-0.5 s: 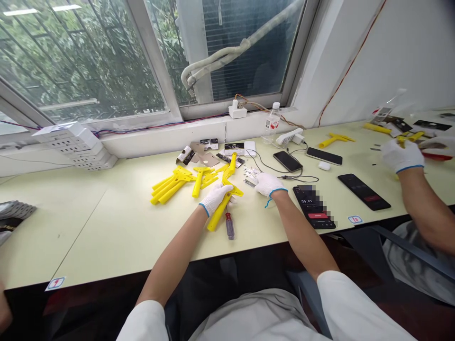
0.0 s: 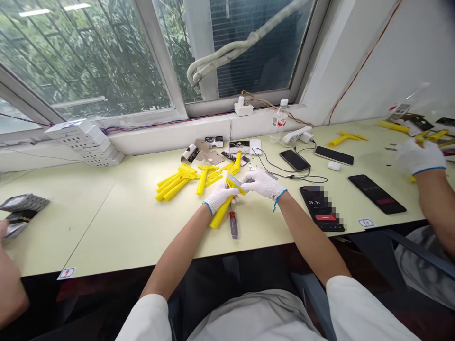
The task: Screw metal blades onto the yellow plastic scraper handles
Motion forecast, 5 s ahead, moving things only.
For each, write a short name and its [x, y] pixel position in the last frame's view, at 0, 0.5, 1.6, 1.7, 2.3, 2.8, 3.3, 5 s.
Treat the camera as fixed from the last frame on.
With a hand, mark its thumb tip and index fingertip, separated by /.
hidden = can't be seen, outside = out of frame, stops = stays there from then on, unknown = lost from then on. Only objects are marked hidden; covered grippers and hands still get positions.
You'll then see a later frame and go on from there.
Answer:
yellow plastic scraper handle: [224, 205] [224, 207] [203, 200] [201, 199] [198, 194] [202, 200] [212, 203] [208, 207]
metal scraper blade: [234, 181] [233, 183] [211, 178] [209, 177] [205, 173] [211, 179] [218, 182] [220, 183]
yellow plastic clamp plate: hidden hidden hidden hidden [214, 188] [224, 174] [218, 177] [223, 191]
right hand: [243, 186]/[244, 188] [237, 186]/[241, 185] [223, 186]/[225, 179] [221, 185]/[221, 177] [219, 186]/[218, 183] [226, 178]/[227, 173] [220, 182]/[220, 176] [222, 183]/[224, 182]

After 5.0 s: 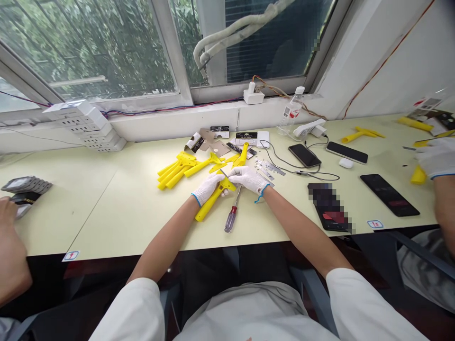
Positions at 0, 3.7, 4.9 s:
left hand: [230, 177]/[231, 175] [234, 192]/[236, 184] [232, 185]/[231, 181]

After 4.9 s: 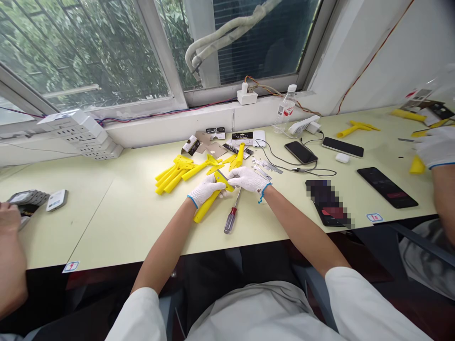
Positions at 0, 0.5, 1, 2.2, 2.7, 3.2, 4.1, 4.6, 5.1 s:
yellow plastic scraper handle: [210, 200] [210, 200] [211, 198] [218, 191] [219, 192] [220, 194] [217, 194] [217, 194] [212, 189]
metal scraper blade: [223, 176] [223, 175] [225, 173] [222, 164] [223, 164] [228, 168] [226, 168] [227, 169] [213, 164]
yellow plastic clamp plate: [220, 179] [220, 178] [223, 176] [222, 168] [223, 169] [227, 172] [225, 172] [226, 173] [213, 168]
left hand: [229, 187]/[229, 183] [227, 185]/[227, 182] [228, 183]/[225, 173] [227, 183]/[224, 178] [229, 184]/[225, 179] [230, 188]/[230, 185] [230, 188]/[229, 185] [230, 188]/[229, 186] [219, 178]/[215, 175]

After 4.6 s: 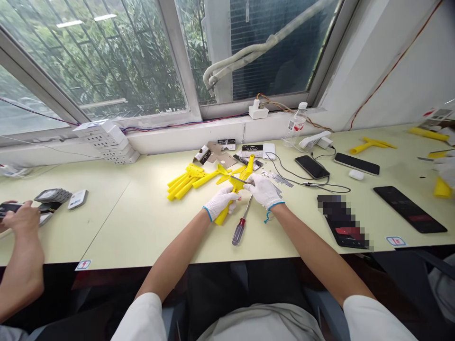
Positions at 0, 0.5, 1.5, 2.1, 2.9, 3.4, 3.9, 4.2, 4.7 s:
yellow plastic scraper handle: [227, 204] [222, 198] [226, 202] [226, 202] [223, 198] [223, 198] [220, 197] stops
metal scraper blade: [238, 179] [224, 173] [234, 177] [234, 177] [228, 174] [228, 175] [225, 173] stops
yellow plastic clamp plate: [237, 183] [224, 177] [233, 181] [233, 181] [227, 179] [227, 178] [224, 178] stops
screwdriver with red and purple handle: [243, 220] [244, 219] [282, 167] [280, 166] [265, 170] [269, 169] [265, 168] [263, 169] [265, 171]
left hand: [241, 199]/[239, 196] [230, 187]/[225, 184] [237, 194]/[231, 189] [237, 195]/[232, 190] [233, 191]/[227, 186] [233, 192]/[228, 187] [231, 191]/[227, 186] [229, 190]/[225, 186] [228, 192]/[223, 187]
right hand: [239, 184]/[243, 177] [251, 224]/[241, 222] [285, 161]/[320, 142] [281, 161]/[312, 143] [275, 169]/[277, 159] [277, 161]/[283, 162] [275, 164]/[274, 161] [272, 166]/[274, 163] [274, 165]/[277, 167]

